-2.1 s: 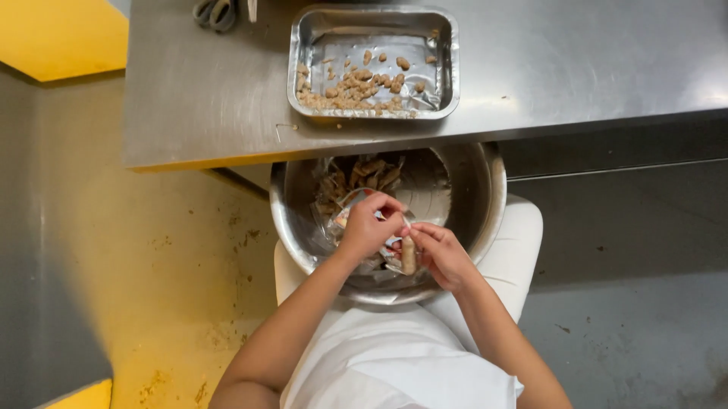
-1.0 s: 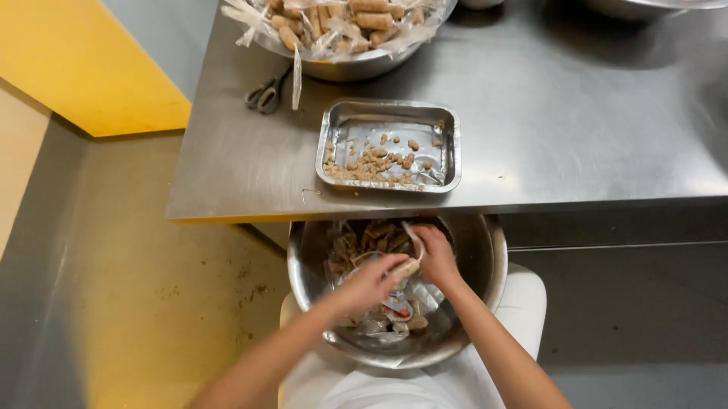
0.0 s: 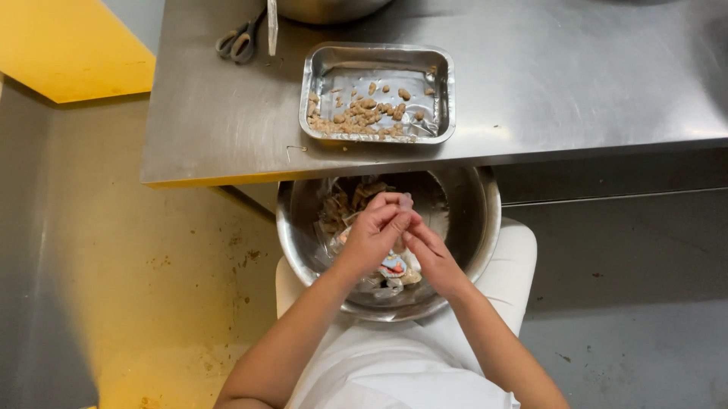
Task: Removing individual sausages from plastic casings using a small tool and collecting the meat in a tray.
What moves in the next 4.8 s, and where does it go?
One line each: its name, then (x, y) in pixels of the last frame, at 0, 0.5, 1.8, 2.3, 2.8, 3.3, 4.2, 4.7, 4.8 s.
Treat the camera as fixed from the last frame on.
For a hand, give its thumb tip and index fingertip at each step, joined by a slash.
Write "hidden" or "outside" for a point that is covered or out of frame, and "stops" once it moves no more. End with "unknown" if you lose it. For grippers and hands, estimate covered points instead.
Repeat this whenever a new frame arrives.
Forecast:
sausage in plastic casing: (399, 241) (378, 270) (409, 245) (408, 240) (410, 244) (397, 216) (401, 270) (410, 268) (411, 276)
left hand: (409, 215)/(418, 221) (346, 184)/(354, 191) (403, 231)/(402, 232) (402, 234)/(402, 237) (288, 137)/(290, 133) (391, 226)/(399, 236) (394, 260)/(393, 254) (407, 250)/(407, 247) (397, 238)/(397, 232)
right hand: (406, 233)/(391, 227) (401, 248)/(391, 262) (426, 220)/(419, 223) (420, 216)/(414, 221) (409, 232)/(407, 238) (408, 220)/(406, 220) (400, 257)/(403, 248) (404, 257)/(399, 256) (407, 254)/(398, 255)

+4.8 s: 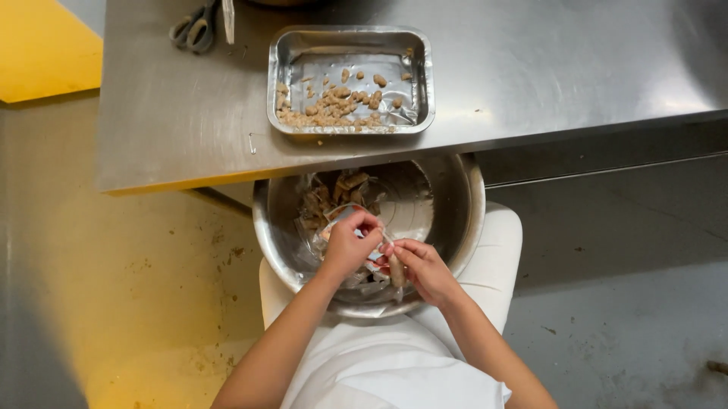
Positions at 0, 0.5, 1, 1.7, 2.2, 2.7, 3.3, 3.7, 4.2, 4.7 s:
small metal safety pin: (253, 143) (253, 143) (253, 143) (253, 143) (253, 143) (259, 156) (260, 148) (261, 143) (262, 136) (253, 140)
small patterned cloth: (345, 222) (379, 216) (313, 207) stops
sausage in plastic casing: (396, 270) (380, 236) (370, 226) hidden hidden hidden hidden hidden hidden hidden
sausage in plastic casing: hidden hidden hidden (409, 234) (385, 239) (392, 263) (386, 240) (389, 232) (389, 233) (374, 215)
left hand: (380, 232)/(380, 226) (373, 211)/(379, 219) (383, 242)/(372, 201) (413, 244)/(401, 251) (389, 212)/(397, 231) (270, 173)/(258, 142) (380, 224)/(391, 222) (387, 225)/(397, 226) (249, 134)/(251, 132) (391, 239)/(399, 249)
right hand: (390, 249)/(381, 250) (378, 226)/(376, 231) (387, 208)/(375, 203) (426, 222)/(418, 224) (385, 238)/(371, 244) (389, 253)/(388, 256) (399, 213)/(393, 212) (397, 209)/(395, 209) (392, 222)/(386, 223) (403, 206)/(396, 209)

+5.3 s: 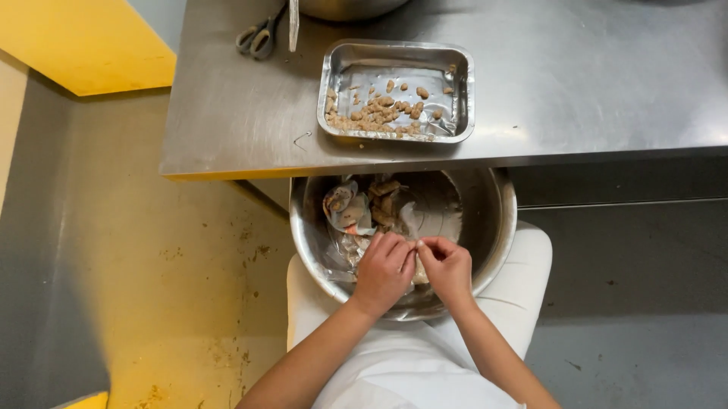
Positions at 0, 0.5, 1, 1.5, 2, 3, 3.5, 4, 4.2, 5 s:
sausage in plastic casing: (417, 265) (415, 267) (411, 263) (418, 265) (403, 258) hidden hidden hidden hidden hidden
sausage in plastic casing: hidden hidden hidden hidden hidden (415, 241) (395, 252) (400, 242) (406, 256) (422, 244)
left hand: (413, 248)/(414, 246) (410, 263)/(409, 261) (408, 252)/(410, 249) (370, 236)/(367, 233) (367, 203)/(376, 212) (419, 222)/(435, 218) (384, 190)/(386, 213) (318, 181)/(328, 179) (400, 238)/(405, 237) (298, 132)/(303, 132)
right hand: (418, 248)/(417, 244) (420, 257)/(421, 248) (417, 251)/(411, 242) (415, 245)/(408, 243) (405, 246)/(400, 252) (415, 231)/(405, 229) (410, 245)/(400, 259) (425, 233)/(416, 230) (423, 234)/(420, 230) (421, 240)/(417, 244)

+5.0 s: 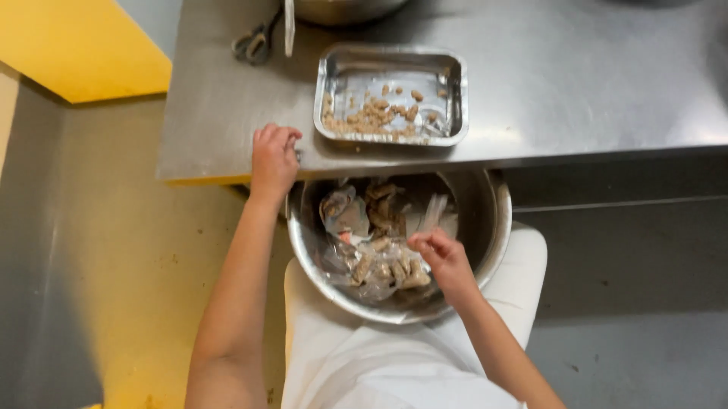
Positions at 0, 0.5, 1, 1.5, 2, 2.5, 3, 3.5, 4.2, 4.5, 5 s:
sausage in plastic casing: (416, 247) (425, 246) (407, 248) (406, 270) (405, 270) (409, 275) (410, 267) hidden hidden hidden hidden
sausage in plastic casing: hidden hidden hidden hidden hidden hidden hidden hidden (391, 246) (414, 264) (408, 246)
left hand: (292, 140)/(297, 139) (430, 244)/(430, 258) (406, 238)/(408, 229) (400, 262)/(399, 258) (401, 268)/(404, 262) (373, 248)/(374, 243) (372, 218)/(384, 224) (360, 76)/(338, 16) (385, 200)/(392, 218) (300, 182)/(294, 146) (406, 235)/(416, 233)
right hand: (416, 242)/(412, 246) (411, 233)/(414, 230) (416, 247)/(417, 238) (408, 262)/(411, 254) (409, 267)/(406, 257) (408, 256)/(399, 258) (413, 248)/(406, 250) (393, 285)/(393, 290) (406, 244)/(398, 258) (415, 255)/(411, 262) (423, 225)/(420, 224)

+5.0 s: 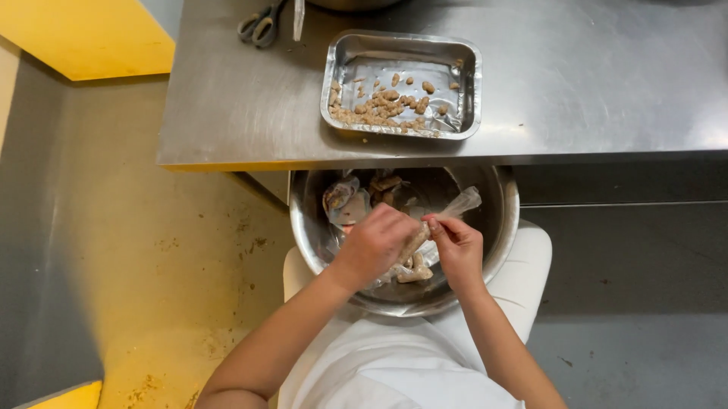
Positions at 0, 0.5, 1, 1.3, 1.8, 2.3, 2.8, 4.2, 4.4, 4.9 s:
small metal safety pin: hidden hidden hidden (436, 237) (369, 183) (309, 136) stops
sausage in plastic casing: (414, 241) (423, 236) (424, 244) (424, 248) (426, 242) (415, 217) (417, 254) (411, 263) (403, 250) (406, 235)
left hand: (413, 229)/(424, 228) (422, 235)/(425, 242) (315, 131)/(316, 127) (423, 241)/(433, 238) (308, 137)/(310, 134) (435, 244)/(444, 255) (422, 247)/(415, 235) (378, 232)/(377, 229) (398, 223)/(402, 224) (411, 247)/(414, 223)
right hand: (431, 220)/(427, 218) (432, 218)/(427, 223) (431, 231)/(422, 235) (432, 224)/(425, 229) (426, 234)/(421, 233) (442, 216)/(437, 214) (423, 247)/(421, 243) (407, 243)/(399, 243) (402, 237)/(397, 239) (422, 230)/(416, 220)

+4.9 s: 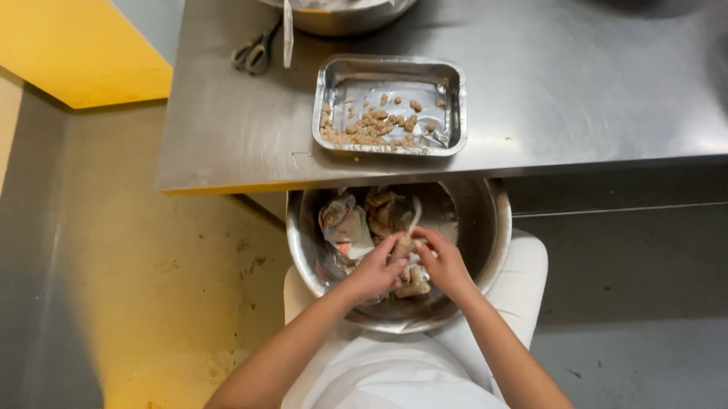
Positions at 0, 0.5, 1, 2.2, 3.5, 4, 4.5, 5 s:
sausage in plastic casing: hidden hidden (417, 275) (388, 290) (421, 261) (423, 250) (406, 285) (410, 270)
left hand: (406, 260)/(409, 236) (403, 214)/(412, 196) (407, 266)/(405, 257) (375, 238)/(389, 248) (414, 259)/(410, 266) (296, 155)/(299, 155) (387, 206)/(395, 218) (411, 263)/(425, 245)
right hand: (417, 243)/(411, 233) (418, 275)/(418, 266) (421, 259)/(434, 259) (395, 279)/(384, 290) (431, 235)/(424, 249) (432, 243)/(426, 255) (413, 255)/(407, 262) (412, 259)/(408, 271)

